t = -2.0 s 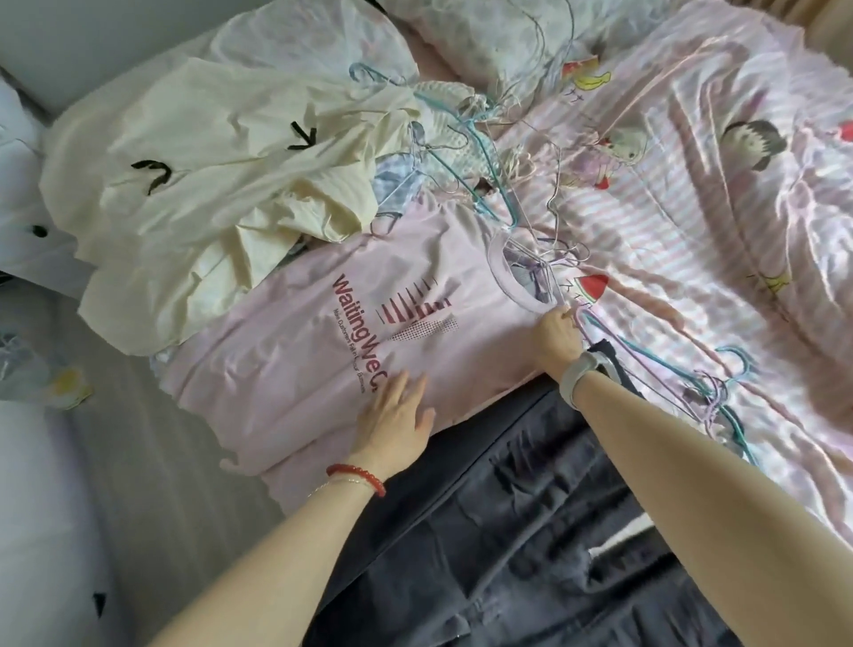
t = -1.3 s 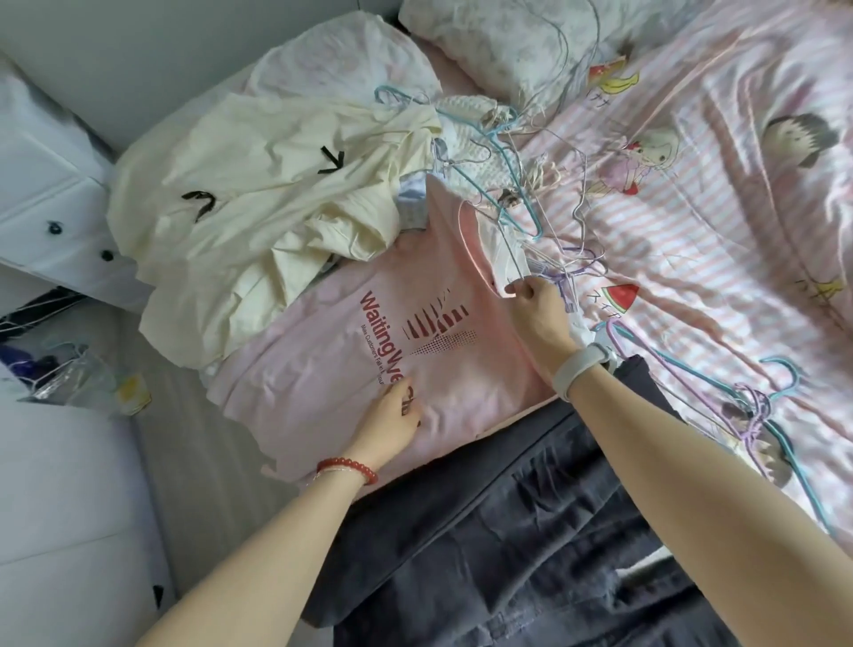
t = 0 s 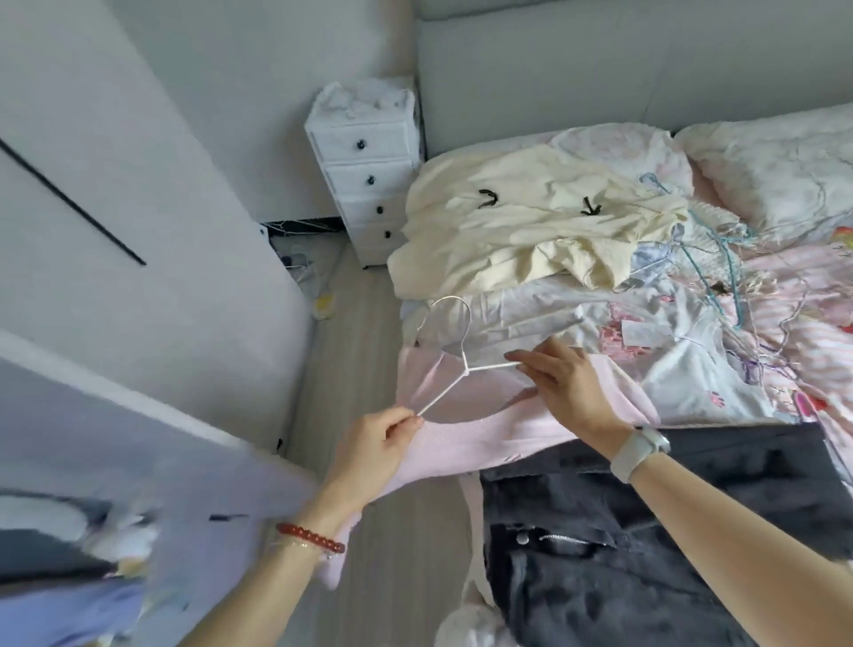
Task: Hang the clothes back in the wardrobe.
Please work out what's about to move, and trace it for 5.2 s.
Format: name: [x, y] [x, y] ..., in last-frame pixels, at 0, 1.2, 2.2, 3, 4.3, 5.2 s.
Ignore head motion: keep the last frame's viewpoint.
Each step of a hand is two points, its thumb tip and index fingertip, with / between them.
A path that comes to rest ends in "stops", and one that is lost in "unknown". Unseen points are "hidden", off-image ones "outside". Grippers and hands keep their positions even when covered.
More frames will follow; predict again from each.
pink T-shirt with red print on a hanger: [467, 434] outside outside outside stops
white shirt with pink paw prints on a hanger: [600, 336] [600, 336] [600, 336] [600, 336] [597, 344] [637, 332]
right hand: [522, 366]/[509, 357] outside outside [197, 544]/[189, 509] [737, 383]/[761, 388] [744, 324]/[737, 324]

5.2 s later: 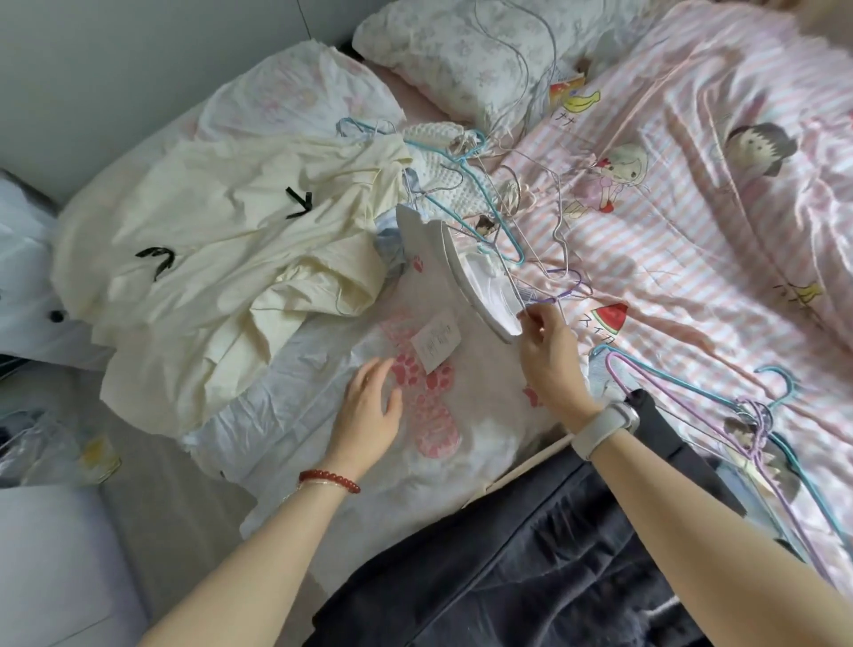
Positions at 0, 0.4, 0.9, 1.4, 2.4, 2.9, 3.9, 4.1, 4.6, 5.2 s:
white shirt with pink paw prints on a hanger: [420, 400] [411, 440] [363, 547] outside hidden hidden hidden hidden hidden hidden
left hand: [395, 383]/[388, 349] [389, 289]/[395, 241] [291, 445]/[291, 462] outside unknown
right hand: [524, 317]/[519, 317] [516, 382]/[504, 384] [477, 380]/[470, 378] outside unknown

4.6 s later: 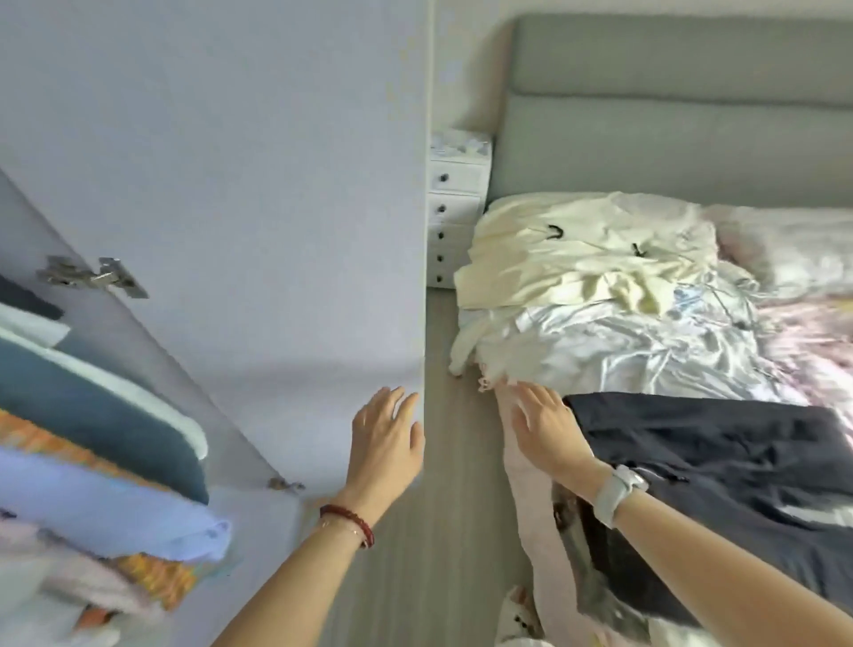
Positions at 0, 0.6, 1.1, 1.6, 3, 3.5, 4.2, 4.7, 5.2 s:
white shirt with lace decoration on a hanger: [626, 354] [626, 354] [626, 354] [631, 371] [679, 386] [537, 421] [295, 643] outside outside
left hand: [415, 415]/[415, 384] [678, 372]/[675, 359] [690, 368]/[694, 353] [674, 381]/[681, 373] [682, 314]/[678, 326] [486, 413]/[500, 431] outside outside unknown
right hand: [515, 405]/[508, 383] [795, 414]/[789, 407] [777, 363]/[784, 364] [777, 394]/[772, 401] [828, 386]/[815, 391] [605, 352]/[605, 355] [249, 513]/[256, 505] outside outside

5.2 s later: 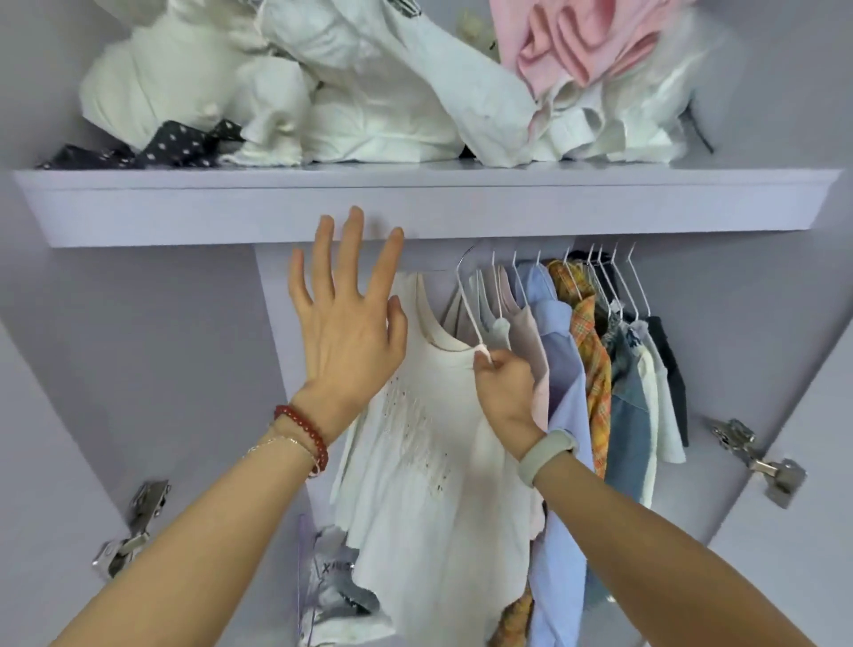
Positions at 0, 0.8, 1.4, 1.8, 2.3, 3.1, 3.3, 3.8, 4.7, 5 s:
white shirt with lace decoration on a hanger: [433, 474] [453, 443] stops
left hand: [384, 295]/[388, 227] [402, 314]/[387, 250] outside/[658, 626] outside unknown
right hand: [481, 354]/[476, 377] [492, 355]/[491, 326] outside unknown

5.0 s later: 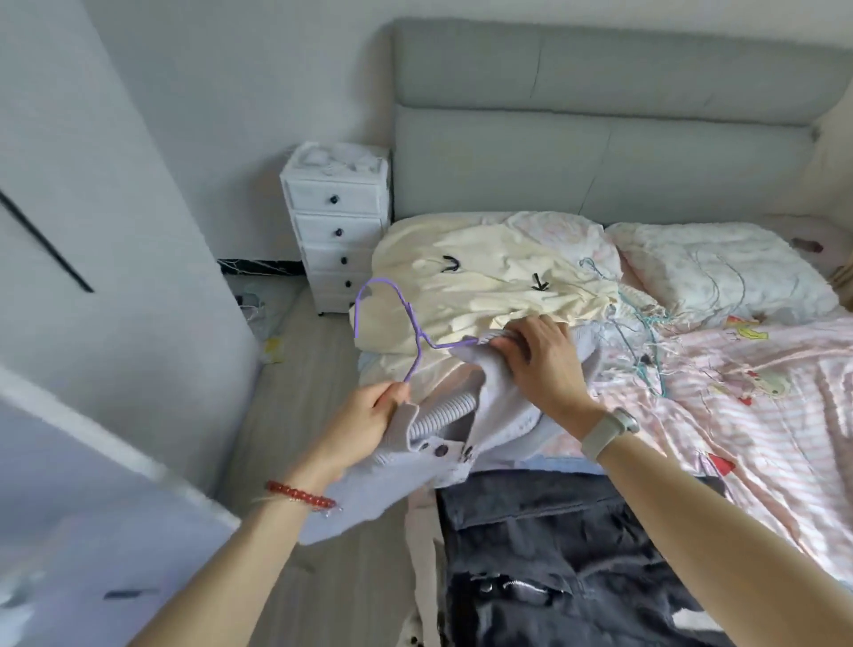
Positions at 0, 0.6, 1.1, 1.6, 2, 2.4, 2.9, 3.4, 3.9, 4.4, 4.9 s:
grey lettered sweater on a purple hanger: [460, 427] outside hidden hidden hidden hidden hidden hidden hidden hidden hidden
black shorts on a pink hanger: [573, 587] [573, 587] [573, 587] [573, 587] [573, 587] [573, 587] [573, 587] [573, 587] [573, 587] [616, 628] outside
left hand: [401, 383]/[406, 410] outside unknown
right hand: [497, 336]/[509, 340] outside unknown

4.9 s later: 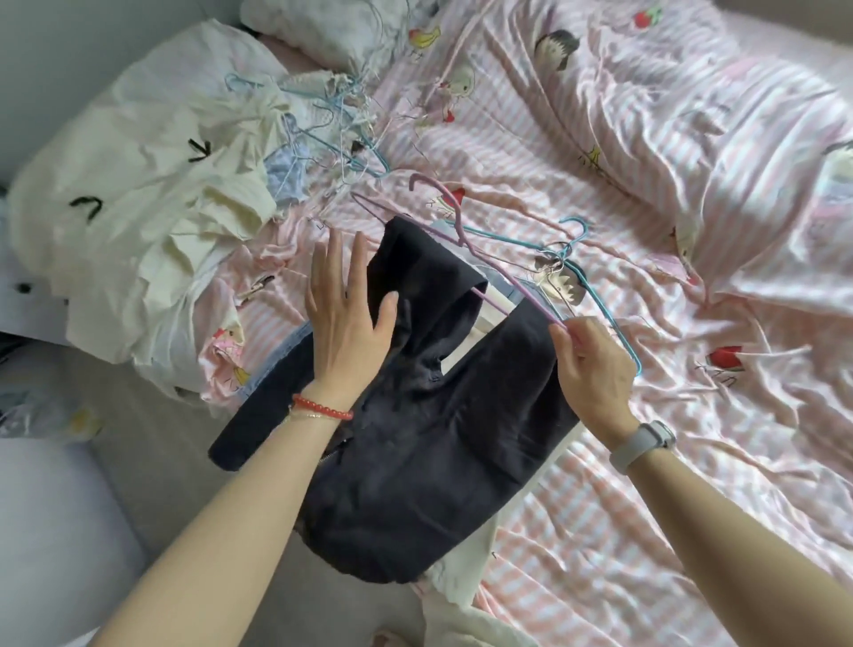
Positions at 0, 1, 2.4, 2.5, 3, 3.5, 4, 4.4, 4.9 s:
black shorts on a pink hanger: [433, 414] outside hidden hidden hidden hidden hidden hidden hidden
left hand: [391, 290]/[356, 234] outside unknown
right hand: [556, 321]/[562, 337] outside unknown

